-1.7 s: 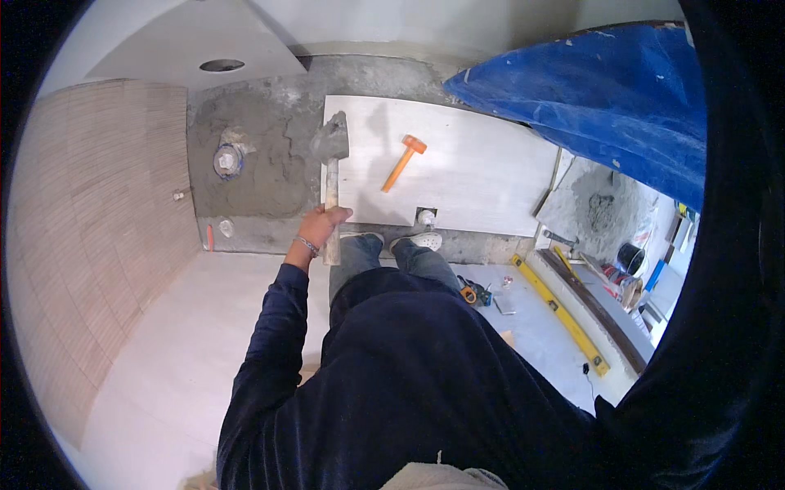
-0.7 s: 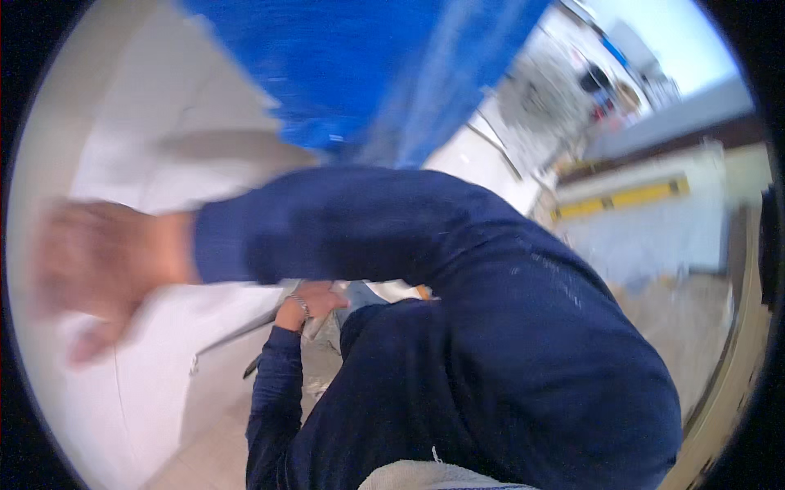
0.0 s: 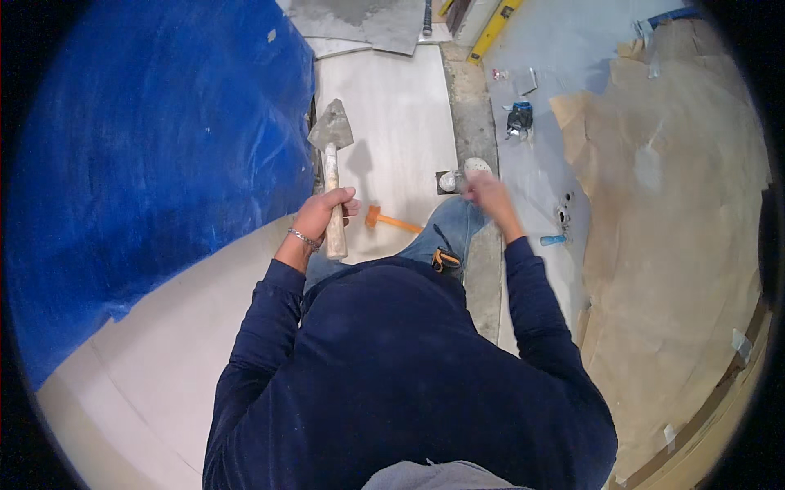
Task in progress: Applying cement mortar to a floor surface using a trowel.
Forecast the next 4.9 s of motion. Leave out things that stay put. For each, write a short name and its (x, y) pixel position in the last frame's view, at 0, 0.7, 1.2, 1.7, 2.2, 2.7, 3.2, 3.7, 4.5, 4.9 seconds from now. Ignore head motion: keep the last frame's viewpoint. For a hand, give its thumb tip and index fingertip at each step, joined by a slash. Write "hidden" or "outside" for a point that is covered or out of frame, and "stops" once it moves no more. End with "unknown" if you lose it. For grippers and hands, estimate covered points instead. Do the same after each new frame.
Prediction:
wooden-handled trowel: (331, 165) (409, 206) (454, 199) (385, 130) (411, 86) (404, 69) outside outside outside outside
left hand: (346, 192)/(349, 203) (410, 251)/(395, 250) (371, 264)/(351, 248) (294, 143)/(289, 142) (246, 29)/(237, 37) outside outside outside (432, 17)/(446, 26) (429, 10)/(436, 16)
right hand: (469, 177)/(463, 182) (428, 252)/(429, 249) (455, 227)/(458, 233) (405, 200)/(406, 202) (411, 116)/(408, 119) (412, 70)/(405, 81) outside outside outside outside

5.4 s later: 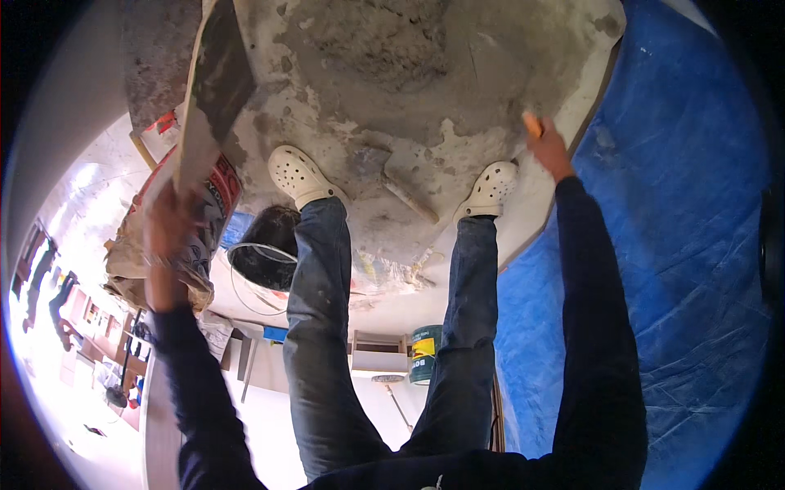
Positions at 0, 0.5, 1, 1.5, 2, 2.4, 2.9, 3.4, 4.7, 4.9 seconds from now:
orange-handled trowel: (515, 92) (435, 88) (418, 84) (444, 98) (376, 184) (509, 87) (394, 48) (427, 94) hidden hidden
tapered plywood mortar board: (215, 92) (280, 103) (261, 103) (357, 63) (362, 68) (265, 63) (218, 96) (220, 91) hidden hidden
left hand: (187, 194)/(182, 188) (314, 201)/(319, 201) (281, 189)/(281, 179) (334, 185)/(332, 154) (338, 189)/(340, 153) (250, 182)/(255, 150) (211, 193)/(218, 164) (211, 234)/(218, 193) unknown
right hand: (519, 133)/(526, 124) (437, 130)/(447, 130) (422, 125)/(433, 131) (444, 172)/(462, 145) (365, 306)/(402, 254) (522, 133)/(526, 132) (407, 81)/(421, 82) (443, 166)/(458, 163) unknown

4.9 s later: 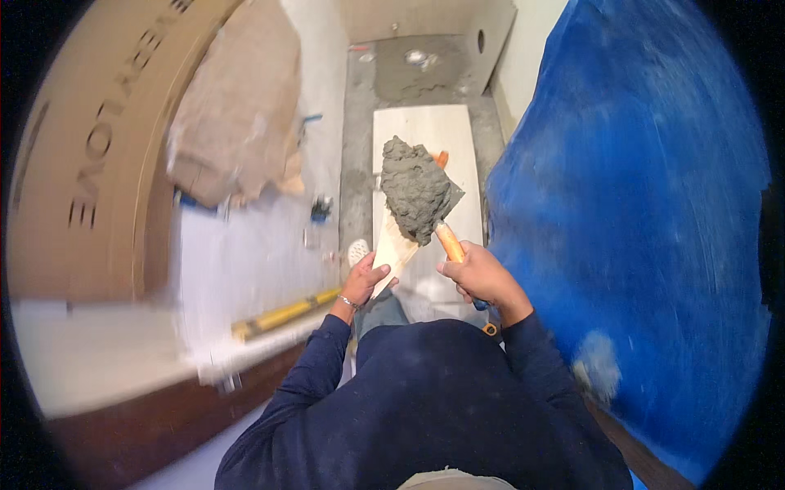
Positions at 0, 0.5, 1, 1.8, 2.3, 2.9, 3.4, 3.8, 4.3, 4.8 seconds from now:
orange-handled trowel: (442, 227) (439, 53) (428, 36) (445, 69) (468, 100) (455, 99) (438, 93) (459, 92) (451, 97) (467, 74)
tapered plywood mortar board: (405, 214) (414, 70) (407, 55) (406, 85) (411, 88) (419, 79) (405, 77) (392, 80) (381, 75) (383, 76)
left hand: (391, 266)/(393, 251) (390, 100)/(396, 102) (396, 76)/(397, 78) (397, 97)/(400, 100) (401, 98)/(404, 102) (402, 92)/(405, 97) (395, 89)/(398, 92) (389, 91)/(389, 95) (382, 86)/(383, 90) (385, 86)/(386, 90)
right hand: (444, 267)/(456, 267) (430, 74)/(439, 77) (425, 48)/(432, 52) (447, 78)/(453, 79) (463, 104)/(468, 114) (451, 102)/(457, 111) (439, 93)/(445, 97) (464, 94)/(459, 105) (455, 94)/(458, 111) (474, 76)/(482, 81)

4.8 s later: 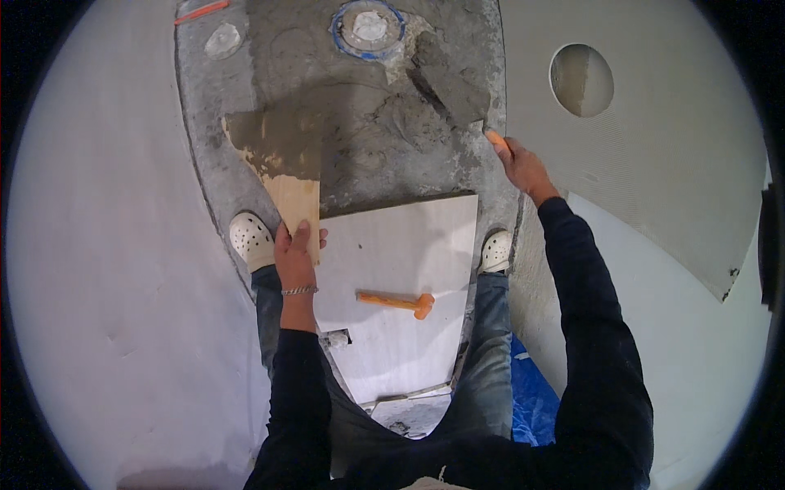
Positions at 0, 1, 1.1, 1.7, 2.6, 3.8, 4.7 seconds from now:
orange-handled trowel: (475, 119) (449, 55) (454, 59) (438, 65) (457, 46) (453, 97) (452, 70)
right hand: (497, 147)/(504, 140) (459, 61)/(452, 84) (463, 66)/(466, 92) (458, 74)/(461, 102) (470, 48)/(490, 63) (465, 114)/(450, 132) (468, 74)/(483, 93)

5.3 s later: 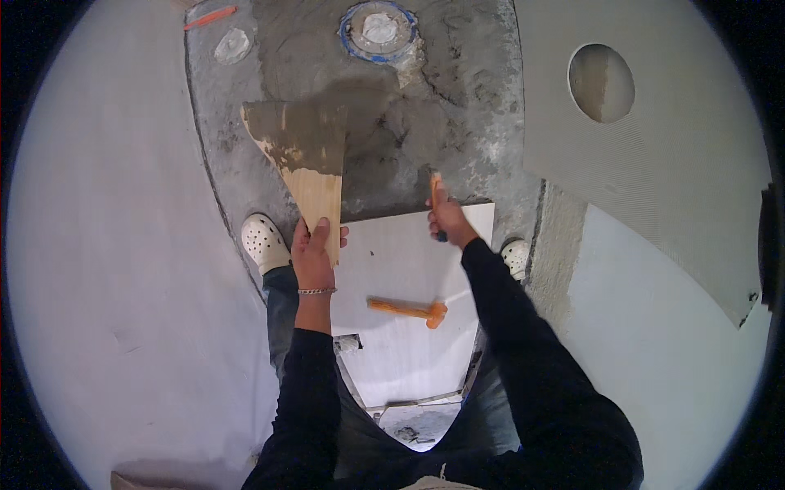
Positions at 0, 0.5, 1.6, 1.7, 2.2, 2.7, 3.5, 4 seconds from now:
orange-handled trowel: (432, 162) (435, 130) (462, 114) (467, 100) (455, 90) (481, 94) (471, 104) (473, 79)
right hand: (443, 185)/(437, 204) (455, 143)/(465, 148) (477, 129)/(492, 129) (484, 118)/(497, 119) (476, 97)/(473, 127) (498, 107)/(512, 112) (485, 115)/(498, 135) (480, 91)/(486, 119)

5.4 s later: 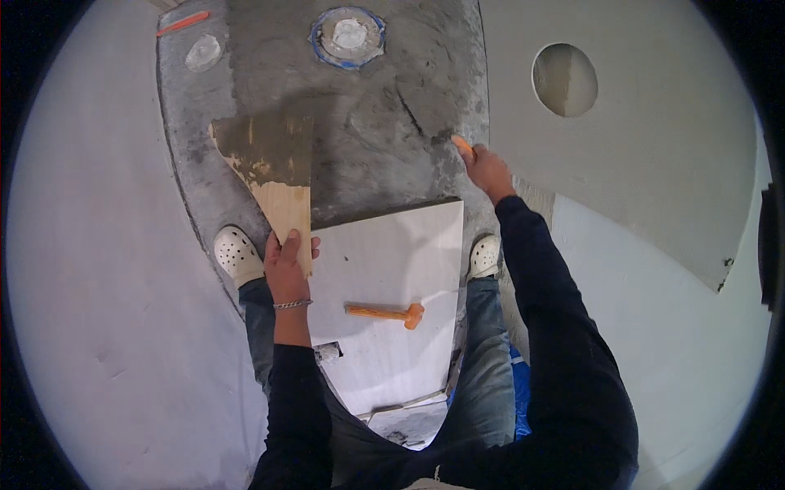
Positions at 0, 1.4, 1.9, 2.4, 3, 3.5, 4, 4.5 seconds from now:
orange-handled trowel: (442, 129) (393, 199) (406, 185) (423, 155) (434, 185) (423, 188) (408, 169) (381, 140)
tapered plywood mortar board: (273, 175) (263, 180) (268, 173) (264, 176) (273, 172) (258, 182) (262, 180) (266, 179)
right hand: (463, 148)/(475, 156) (418, 206)/(429, 207) (417, 205)/(419, 220) (433, 170)/(425, 196) (445, 202)/(448, 217) (439, 205)/(430, 228) (426, 184)/(416, 209) (400, 146)/(416, 159)

